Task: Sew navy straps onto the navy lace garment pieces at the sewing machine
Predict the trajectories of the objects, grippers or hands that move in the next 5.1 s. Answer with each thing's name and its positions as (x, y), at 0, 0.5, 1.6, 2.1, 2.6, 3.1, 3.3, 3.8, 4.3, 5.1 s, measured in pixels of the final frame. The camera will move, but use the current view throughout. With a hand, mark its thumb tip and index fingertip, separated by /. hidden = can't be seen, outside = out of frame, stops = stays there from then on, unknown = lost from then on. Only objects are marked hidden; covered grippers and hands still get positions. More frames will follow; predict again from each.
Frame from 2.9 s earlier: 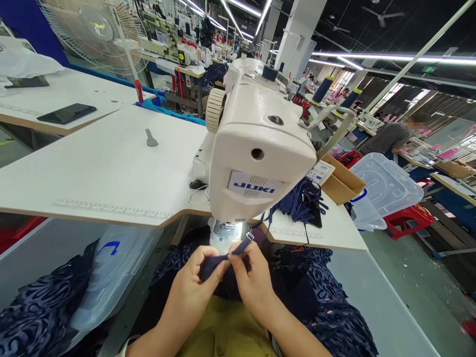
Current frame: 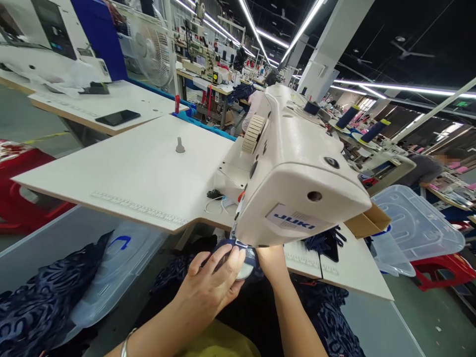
navy lace garment piece: (237, 260) (233, 259) (247, 271) (225, 322) (231, 294) (245, 307) (244, 314) (246, 293) (232, 323) (248, 281)
navy strap with metal slider: (248, 251) (249, 251) (254, 264) (235, 298) hidden hidden hidden hidden hidden hidden
left hand: (241, 275)/(249, 257) (242, 277)/(249, 259) (239, 298)/(258, 281) (185, 314)/(203, 307) (179, 272)/(193, 262) (221, 297)/(233, 304) (220, 303)/(231, 310) (229, 302)/(239, 299) (237, 296)/(226, 299) (236, 270)/(251, 261)
right hand: (253, 235)/(247, 224) (253, 234)/(247, 223) (261, 265)/(260, 271) unknown

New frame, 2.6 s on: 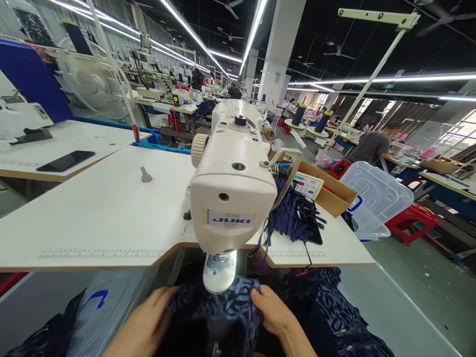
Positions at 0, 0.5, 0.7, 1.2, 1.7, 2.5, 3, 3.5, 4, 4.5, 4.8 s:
navy lace garment piece: (222, 311) (236, 320) (238, 327) (237, 305) (217, 339) (230, 292) (234, 287) (234, 286) (230, 287) (235, 287) (232, 293)
left hand: (162, 309)/(176, 293) (211, 319)/(224, 321) (213, 325)/(224, 328) (222, 321)/(233, 314) (219, 310)/(211, 318) (214, 285)/(230, 270) (211, 284)/(228, 265) (213, 283)/(227, 264) (208, 282)/(224, 264) (219, 284)/(230, 263) (215, 289)/(226, 266)
right hand: (252, 293)/(239, 302) (246, 289)/(233, 297) (241, 291)/(237, 308) (242, 282)/(239, 297) (225, 309)/(217, 303) (237, 250)/(237, 250) (239, 247)/(234, 242) (238, 248)/(235, 248) (236, 248)/(233, 253) (240, 247)/(239, 250) (238, 249)/(239, 251)

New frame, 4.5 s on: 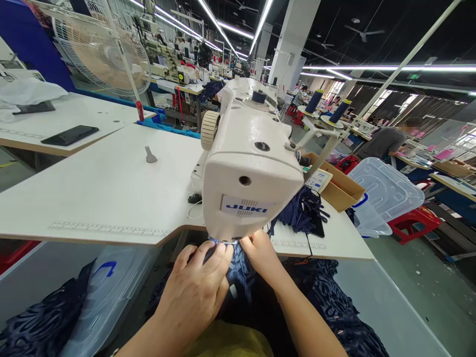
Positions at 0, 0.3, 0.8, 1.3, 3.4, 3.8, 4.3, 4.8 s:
navy lace garment piece: (238, 272) (235, 277) (232, 276) (233, 276) hidden (223, 293) (218, 301) (219, 302)
navy strap with metal slider: hidden hidden hidden hidden (273, 225) (266, 225) (259, 236) (258, 237)
left hand: (224, 269)/(235, 249) (219, 272)/(230, 251) (217, 278)/(234, 256) (219, 278)/(234, 254) unknown
right hand: (244, 234)/(243, 237) (242, 236)/(243, 238) (244, 237)/(244, 240) (244, 238)/(245, 240) (272, 194)/(271, 197) (281, 198)/(281, 200) (244, 246)/(243, 234) (240, 249)/(240, 245)

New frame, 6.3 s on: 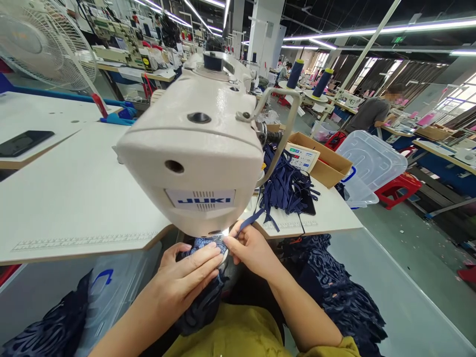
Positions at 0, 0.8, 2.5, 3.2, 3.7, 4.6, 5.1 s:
navy lace garment piece: (204, 293) (213, 292) (216, 290) (218, 283) (218, 286) (235, 317) (208, 286)
navy strap with metal slider: (249, 220) (266, 221) hidden (264, 224) (263, 226) (242, 228) hidden
left hand: (210, 269)/(226, 260) (216, 259)/(224, 245) (221, 264)/(222, 248) (221, 258)/(225, 243) (216, 258)/(219, 242) (225, 290)/(229, 288) (197, 269)/(198, 262)
right hand: (223, 240)/(230, 241) (220, 217)/(214, 214) unknown

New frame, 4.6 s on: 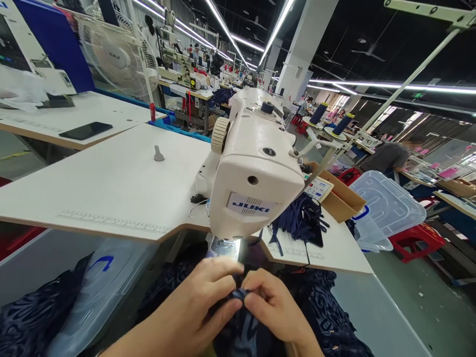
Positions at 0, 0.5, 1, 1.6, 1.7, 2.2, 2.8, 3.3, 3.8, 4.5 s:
navy lace garment piece: (239, 325) (217, 288) (229, 279) (230, 275) (231, 275) (240, 267) (240, 272) (227, 265) (225, 262) (224, 261)
left hand: (235, 295)/(236, 295) (212, 268)/(212, 262) (223, 270)/(238, 256) (227, 267)/(236, 252) (227, 267)/(236, 252) (233, 273)/(230, 251) (237, 290)/(233, 256) (214, 279)/(235, 260) (209, 273)/(233, 258) (212, 272)/(232, 252)
right hand: (243, 291)/(243, 295) (228, 256)/(224, 257) (242, 247)/(243, 246) (241, 242)/(241, 244) (241, 243)/(241, 244) (266, 252)/(266, 254) (282, 255)/(286, 268) (239, 248)/(238, 239) (240, 247)/(232, 246) (241, 241)/(238, 253)

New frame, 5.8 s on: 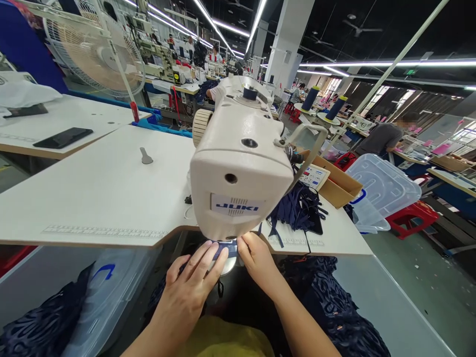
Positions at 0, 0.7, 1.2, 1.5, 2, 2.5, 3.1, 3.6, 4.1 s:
navy lace garment piece: (222, 260) (232, 352) (279, 286) (258, 297) (222, 315) (221, 318) (222, 307) (232, 299) (222, 308)
navy strap with metal slider: hidden hidden (161, 298) (179, 291) (208, 280) (219, 272) (223, 280) (226, 287) hidden
left hand: (211, 277)/(229, 253) outside/(231, 352) (124, 309)/(100, 329) unknown
right hand: (240, 240)/(232, 242) outside (364, 242)/(359, 246) unknown

